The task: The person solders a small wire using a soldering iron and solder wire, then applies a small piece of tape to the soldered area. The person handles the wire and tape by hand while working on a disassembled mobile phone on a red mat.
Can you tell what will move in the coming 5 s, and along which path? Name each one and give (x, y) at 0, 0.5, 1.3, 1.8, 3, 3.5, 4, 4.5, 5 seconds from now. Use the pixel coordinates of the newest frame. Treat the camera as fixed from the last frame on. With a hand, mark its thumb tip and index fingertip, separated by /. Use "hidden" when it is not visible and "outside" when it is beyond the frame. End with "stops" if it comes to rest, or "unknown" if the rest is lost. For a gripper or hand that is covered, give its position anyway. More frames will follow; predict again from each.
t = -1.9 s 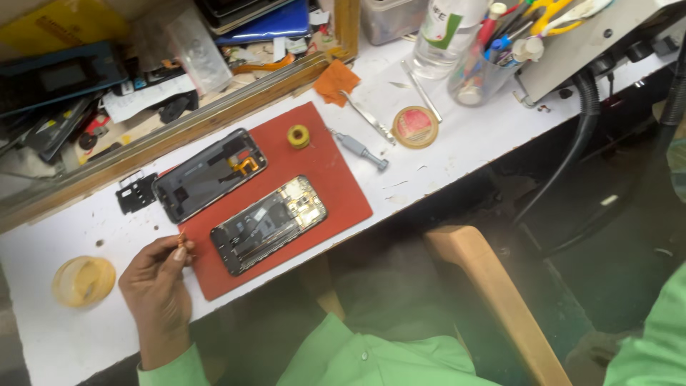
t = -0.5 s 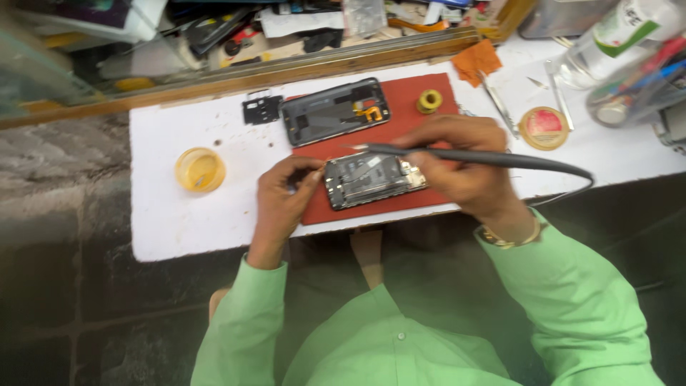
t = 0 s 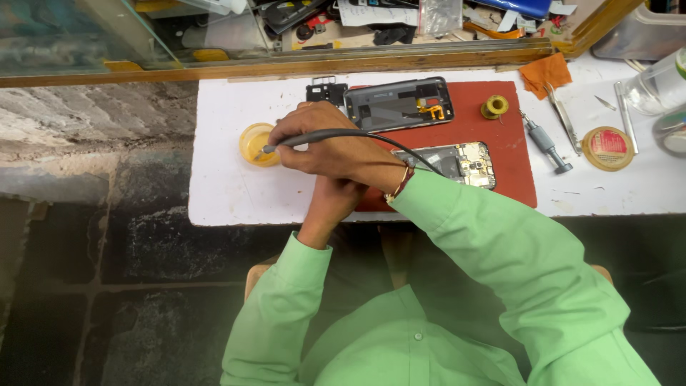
grey corded soldering iron: (305, 138) (351, 102) (638, 159) (644, 165) (650, 192) (600, 203) (655, 193) (619, 193) (617, 193)
small thin orange wire: hidden hidden (413, 165) (415, 172) (435, 186) (512, 189) (521, 165) (541, 142) hidden
left hand: (369, 170)/(360, 139) (367, 160)/(367, 156) (405, 176)/(406, 166) (407, 184)/(409, 172) (428, 201)/(429, 190) (500, 201)/(507, 193) (509, 161)/(513, 159) (525, 143)/(530, 136) (524, 147)/(533, 143)
right hand: (281, 152)/(273, 144) (332, 110)/(324, 99) (614, 151)/(609, 142) (622, 159)/(616, 149) (678, 181)/(644, 185) (631, 195)/(591, 196) (666, 181)/(642, 177) (610, 176)/(606, 172) (605, 177)/(601, 170)

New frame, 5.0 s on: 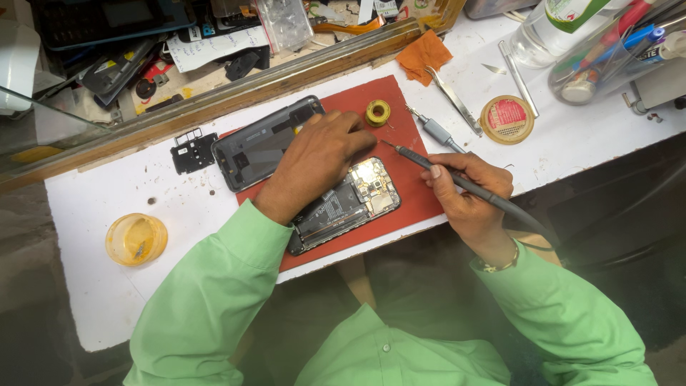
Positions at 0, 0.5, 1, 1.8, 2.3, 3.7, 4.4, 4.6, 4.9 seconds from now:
grey corded soldering iron: (450, 176) (450, 178) (448, 176) (464, 163) (467, 163) (464, 183) (466, 175) (465, 172) (464, 169)
small thin orange wire: hidden hidden hidden (381, 131) (356, 101) hidden (117, 235) (123, 236) hidden
left hand: (362, 152)/(370, 145) (362, 152)/(370, 143) (363, 151)/(370, 142) (361, 142)/(374, 132) (348, 116)/(362, 103) (123, 253)/(127, 254) (109, 244)/(113, 233) (119, 245)/(118, 234) (124, 243)/(123, 235)
right hand: (435, 164)/(433, 156) (432, 167)/(431, 157) (431, 165)/(430, 156) (458, 151)/(454, 145) (462, 150)/(456, 143) (455, 167)/(452, 168) (457, 163)/(454, 162) (456, 159)/(452, 158) (453, 157)/(450, 156)

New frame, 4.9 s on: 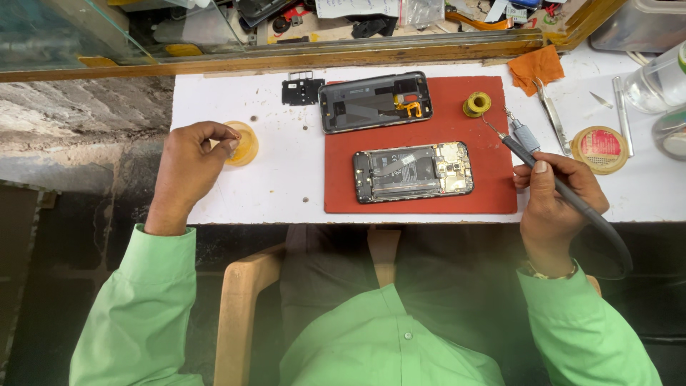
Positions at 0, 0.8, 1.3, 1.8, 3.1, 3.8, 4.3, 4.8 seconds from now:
grey corded soldering iron: (548, 175) (545, 168) (545, 167) (565, 167) (526, 90) (527, 103) (530, 103) (541, 113)
small thin orange wire: hidden hidden (263, 106) (448, 133) hidden hidden hidden hidden
left hand: (233, 143)/(233, 137) (237, 135)/(238, 130) (257, 111)/(261, 103) (437, 136)/(440, 132) (469, 119)/(474, 106) (466, 119)/(477, 108) (467, 113)/(479, 105) (468, 109)/(478, 101)
right hand: (542, 161)/(538, 160) (539, 153)/(535, 153) (540, 152)/(535, 148) (539, 152)/(548, 142) (491, 116)/(505, 98) (497, 120)/(512, 105) (499, 123)/(517, 108) (503, 124)/(523, 117)

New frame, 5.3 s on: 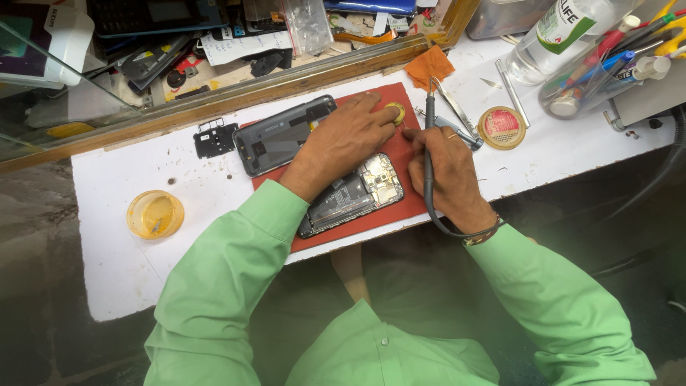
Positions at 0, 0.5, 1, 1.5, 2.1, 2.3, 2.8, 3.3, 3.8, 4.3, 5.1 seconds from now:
grey corded soldering iron: (429, 137) (422, 108) (428, 103) (490, 151) (482, 160) (480, 160) (479, 159) (477, 158) (476, 158) (478, 162) (477, 164)
small thin orange wire: hidden hidden hidden (325, 124) (340, 137) (343, 138) (341, 135) (340, 136) (338, 136) (364, 133) hidden
yellow spool of solder wire: (394, 114) (390, 114) (384, 116) (390, 100) stops
left hand: (379, 134)/(384, 125) (378, 135)/(383, 127) (360, 132)/(361, 128) (325, 123)/(329, 117) (339, 140)/(337, 134) (339, 146)/(337, 134) (339, 139)/(338, 133) (325, 144)/(333, 135) (332, 139)/(331, 134) (359, 137)/(358, 130) (338, 157)/(346, 154)
right hand: (421, 154)/(417, 142) (399, 124)/(409, 107) (394, 115)/(415, 110) (485, 152)/(474, 146) (486, 163)/(470, 156) (483, 164)/(468, 157) (482, 164)/(467, 157) (479, 163)/(464, 157) (477, 163)/(463, 156) stops

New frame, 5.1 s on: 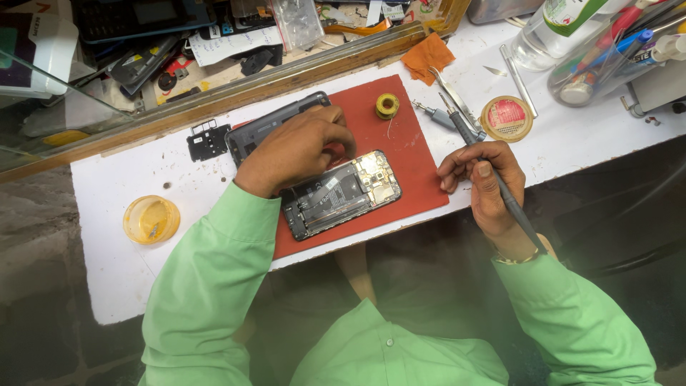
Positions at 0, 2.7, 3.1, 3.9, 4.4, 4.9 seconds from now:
grey corded soldering iron: (482, 161) (473, 142) (478, 139) (477, 139) (495, 125) (477, 129)
small thin orange wire: hidden (338, 136) (338, 136) (362, 88) (365, 110) (369, 118)
left hand: (337, 155)/(345, 151) outside/(239, 12) (329, 132)/(332, 126) (358, 97)/(370, 68) (361, 110)/(363, 99) (366, 118)/(363, 110)
right hand: (483, 166)/(468, 157) (471, 145)/(457, 139) (476, 144)/(463, 137) (483, 144)/(462, 136) (521, 116)/(490, 116) (459, 131)/(455, 117)

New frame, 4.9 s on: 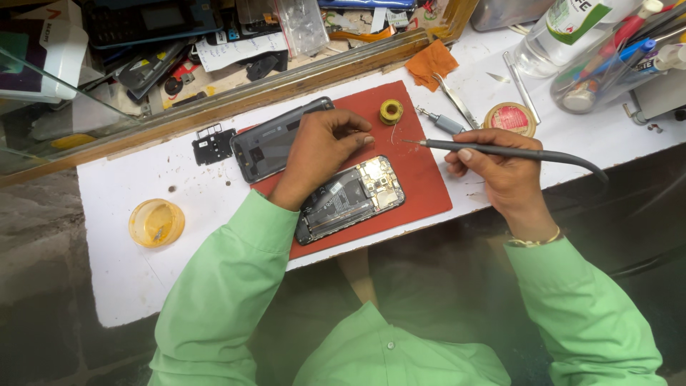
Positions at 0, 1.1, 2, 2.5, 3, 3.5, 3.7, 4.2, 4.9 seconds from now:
grey corded soldering iron: (482, 149) (475, 149) (474, 152) (469, 155) stops
left hand: (369, 137)/(366, 128) (375, 140)/(366, 134) (376, 141)/(367, 138) stops
right hand: (464, 151)/(460, 137) (450, 151)/(447, 139) (451, 155)/(448, 141) (446, 160)/(442, 144) (442, 164)/(439, 149) stops

